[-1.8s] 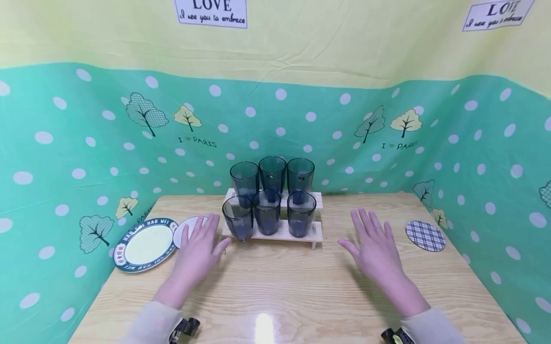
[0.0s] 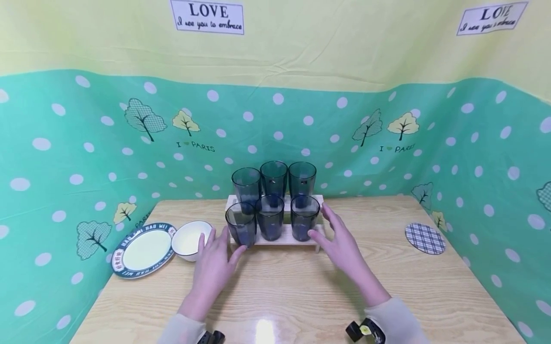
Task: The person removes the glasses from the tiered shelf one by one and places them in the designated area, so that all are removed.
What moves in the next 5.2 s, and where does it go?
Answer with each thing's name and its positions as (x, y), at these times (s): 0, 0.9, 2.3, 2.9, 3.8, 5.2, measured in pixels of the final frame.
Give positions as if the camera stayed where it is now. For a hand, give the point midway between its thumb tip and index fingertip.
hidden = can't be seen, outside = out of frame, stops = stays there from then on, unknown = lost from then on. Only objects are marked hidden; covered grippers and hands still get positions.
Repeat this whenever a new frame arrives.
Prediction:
dark tinted glass: (304, 218) (308, 217) (309, 218) (328, 216) (352, 212) (342, 210)
right hand: (315, 217) (313, 212) (309, 211) (329, 210) (357, 204) (346, 203)

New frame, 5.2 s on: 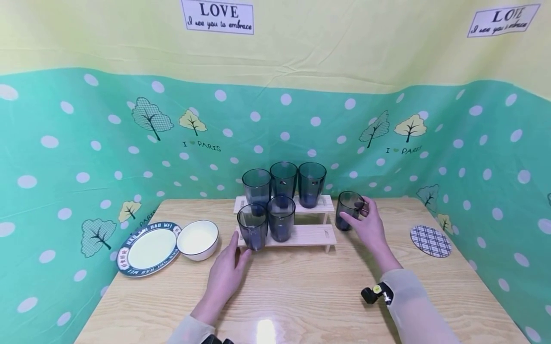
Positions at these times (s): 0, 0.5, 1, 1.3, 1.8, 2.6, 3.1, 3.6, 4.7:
right hand: (352, 204) (353, 205) (358, 203) (354, 200) (332, 201) (291, 212) (283, 215) stops

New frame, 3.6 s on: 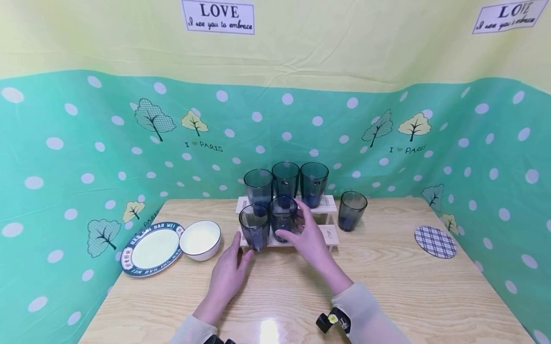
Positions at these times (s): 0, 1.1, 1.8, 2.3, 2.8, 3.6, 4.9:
dark tinted glass: (283, 218) (287, 220) (313, 221) (351, 222) (384, 221) (388, 219) (377, 214)
right hand: (283, 215) (285, 215) (314, 217) (353, 217) (388, 217) (392, 213) (381, 209)

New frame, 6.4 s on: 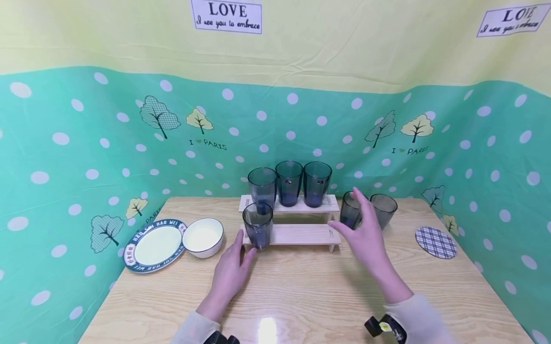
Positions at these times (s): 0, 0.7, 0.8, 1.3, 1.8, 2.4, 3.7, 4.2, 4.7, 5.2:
dark tinted glass: (258, 225) (258, 225) (258, 225) (258, 225) (258, 224) (259, 224) (313, 226) (352, 226) (382, 226) (409, 223)
right hand: (340, 204) (287, 213) (281, 214) (263, 220) (257, 219) (256, 218) (314, 220) (355, 219) (387, 219) (414, 215)

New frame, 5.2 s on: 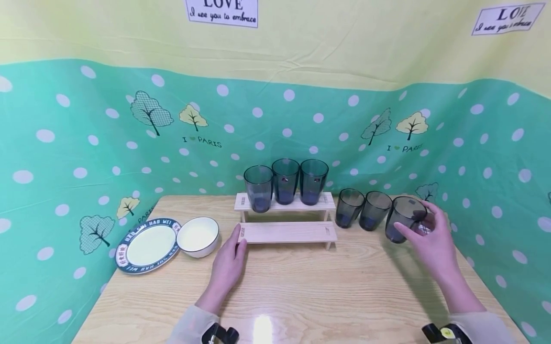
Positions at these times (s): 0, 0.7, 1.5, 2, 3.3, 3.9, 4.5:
right hand: (409, 212) (415, 205) (409, 206) (407, 205) (405, 188) (359, 176) (330, 168)

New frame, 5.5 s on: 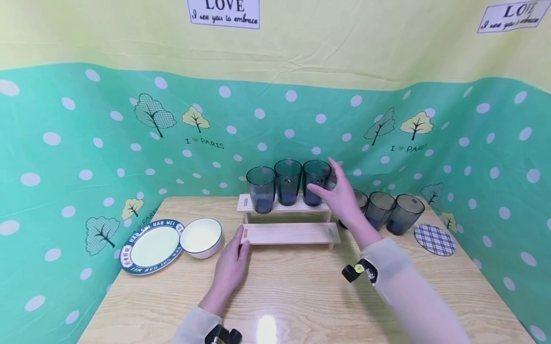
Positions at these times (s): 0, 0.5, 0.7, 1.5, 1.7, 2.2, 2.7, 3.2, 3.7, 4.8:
dark tinted glass: (315, 183) (316, 183) (318, 184) (331, 196) (339, 201) (356, 217) (361, 225) (361, 229) stops
right hand: (318, 169) (316, 170) (318, 172) (333, 185) (341, 190) (359, 204) (364, 215) (362, 218) (361, 219) (361, 201)

